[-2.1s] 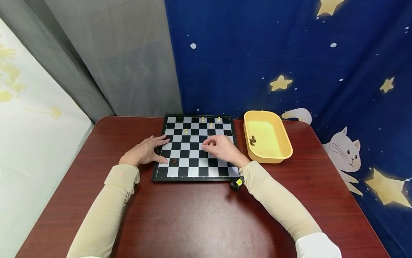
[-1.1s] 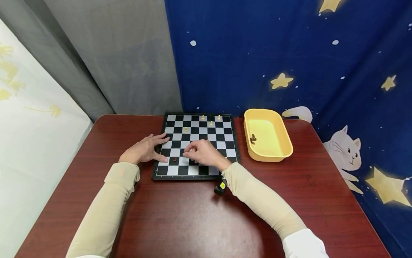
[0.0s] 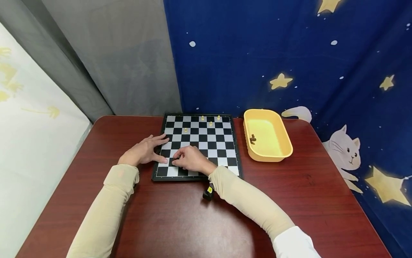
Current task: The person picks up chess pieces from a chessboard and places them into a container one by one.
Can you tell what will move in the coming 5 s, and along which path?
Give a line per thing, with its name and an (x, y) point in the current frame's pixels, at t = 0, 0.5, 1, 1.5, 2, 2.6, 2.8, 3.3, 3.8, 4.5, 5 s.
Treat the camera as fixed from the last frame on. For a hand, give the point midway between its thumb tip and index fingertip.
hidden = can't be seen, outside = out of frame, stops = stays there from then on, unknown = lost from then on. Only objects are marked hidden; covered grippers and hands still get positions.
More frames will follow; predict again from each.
dark brown chess pawn: (174, 160) (174, 160) (174, 160) (174, 159) (175, 154) (180, 149) (181, 148) (186, 145) (199, 138) (213, 133) (228, 127)
right hand: (169, 161) (168, 162) (169, 162) (169, 162) (171, 158) (175, 151) (176, 151) (183, 148) (195, 142) (209, 136) (223, 130)

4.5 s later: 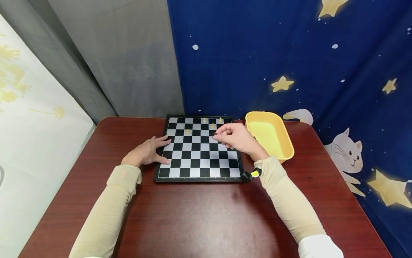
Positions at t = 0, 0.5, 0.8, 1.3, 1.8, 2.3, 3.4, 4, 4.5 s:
dark brown chess pawn: (215, 134) (229, 129) (237, 129) (254, 127) (265, 128) (267, 131) (255, 147) stops
right hand: (211, 137) (225, 132) (233, 132) (250, 130) (262, 132) (265, 133) (258, 132) (245, 133) (234, 132)

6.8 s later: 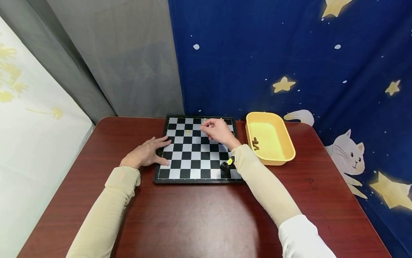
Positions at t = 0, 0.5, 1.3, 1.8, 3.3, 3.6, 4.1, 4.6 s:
right hand: (196, 128) (190, 128) (185, 130) (184, 131) stops

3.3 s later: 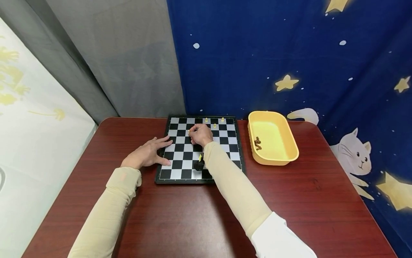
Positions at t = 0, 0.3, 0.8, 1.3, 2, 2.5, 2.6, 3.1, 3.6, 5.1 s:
gold chess pawn: (189, 132) (189, 132) (188, 131) (188, 132) (191, 130) (193, 126) (194, 125) (198, 123) (204, 124) (255, 120)
right hand: (185, 133) (184, 133) (183, 132) (183, 132) (187, 131) (190, 127) (190, 126) (194, 125) (199, 127) (251, 123)

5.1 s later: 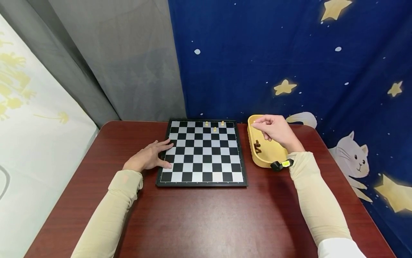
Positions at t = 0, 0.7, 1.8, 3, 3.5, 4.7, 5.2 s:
gold chess pawn: (254, 123) (271, 127) (264, 144) stops
right hand: (250, 125) (267, 129) (262, 126) (231, 118) (222, 120) (210, 124) (210, 125)

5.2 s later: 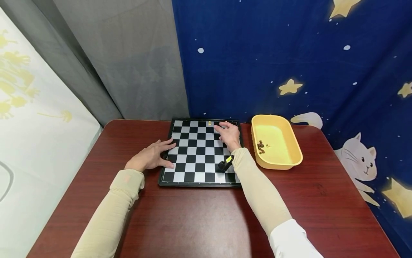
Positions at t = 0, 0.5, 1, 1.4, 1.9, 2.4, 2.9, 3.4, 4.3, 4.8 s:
gold chess pawn: (218, 130) (217, 129) (217, 129) (217, 129) (217, 128) (217, 127) (217, 123) (220, 121) (236, 118) (248, 114)
right hand: (213, 124) (212, 127) (213, 128) (213, 128) (212, 128) (212, 126) (212, 123) (216, 122) (232, 119) (243, 115)

